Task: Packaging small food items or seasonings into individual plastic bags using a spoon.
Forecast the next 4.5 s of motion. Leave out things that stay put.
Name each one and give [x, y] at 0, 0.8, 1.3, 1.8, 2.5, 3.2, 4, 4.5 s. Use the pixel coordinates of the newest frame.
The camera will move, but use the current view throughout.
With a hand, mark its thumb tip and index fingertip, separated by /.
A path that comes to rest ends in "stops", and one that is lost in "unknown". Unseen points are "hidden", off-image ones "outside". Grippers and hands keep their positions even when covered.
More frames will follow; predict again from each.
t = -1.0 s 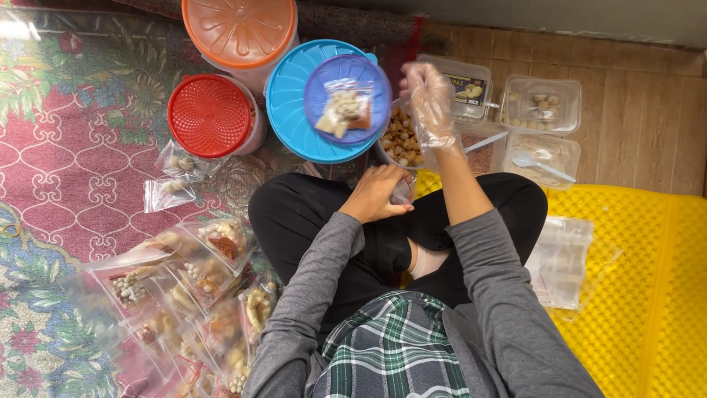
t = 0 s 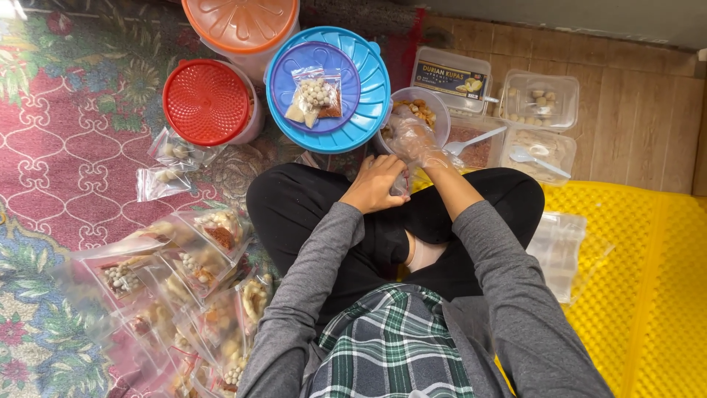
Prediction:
small clear zip bag: [400, 184] [391, 162] [392, 160] [391, 162] [390, 164] [399, 160] [437, 170] [443, 166]
handful of golden fried snack pieces: [407, 125] [417, 141] [401, 151] [397, 153] [391, 163] [395, 160] [430, 175] [435, 181]
left hand: [407, 201]/[403, 175] [408, 173]/[393, 147] [409, 173]/[392, 146] [410, 173]/[393, 146] [408, 170]/[393, 147] [420, 193]/[393, 126] [404, 169]/[405, 135] [434, 162]/[433, 169]
right hand: [383, 136]/[382, 128] [416, 141]/[415, 138] [403, 146]/[395, 135] [406, 150]/[397, 138] [395, 163]/[397, 149] [409, 160]/[412, 161] [453, 169]/[457, 173] [455, 165]/[467, 140]

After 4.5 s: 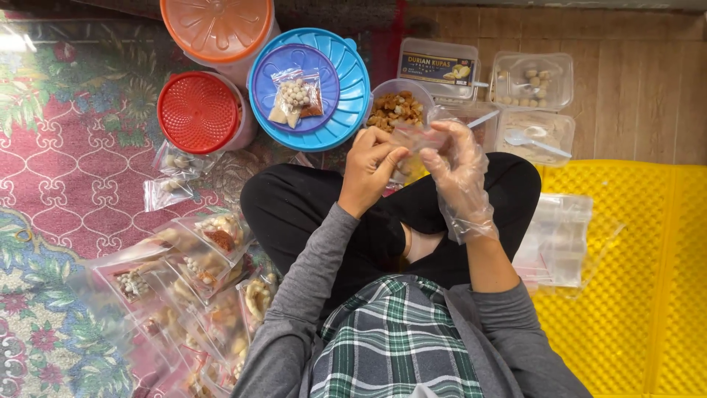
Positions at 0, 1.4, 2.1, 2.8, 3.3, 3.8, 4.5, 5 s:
round purple lid: [295, 88] [295, 88] [295, 88] [295, 88] [298, 95] [385, 76] [409, 117] [428, 121]
clear packets of white snacks and red seasoning: [295, 96] [295, 96] [295, 96] [295, 96] [288, 109] [372, 89] [401, 124] [418, 126]
small clear zip bag: [413, 151] [396, 183] [286, 95] [290, 51] [293, 64] [397, 47] [417, 91] [438, 97]
handful of golden fried snack pieces: [408, 168] hidden [288, 115] [305, 68] [305, 84] [399, 70] [421, 109] [441, 111]
left hand: [407, 149]/[408, 156] [386, 171]/[386, 177] [250, 70]/[248, 69] [242, 108]/[231, 94] [257, 116]/[248, 100] [256, 150]/[250, 133] [295, 164]/[297, 155] [309, 170]/[311, 157]
right hand: [424, 150]/[436, 124] [389, 178]/[393, 181] [402, 164]/[401, 151] [344, 59]/[333, 51] [321, 70]/[331, 71] [420, 74]/[426, 54] [434, 107]/[446, 95] [592, 243]/[586, 242]

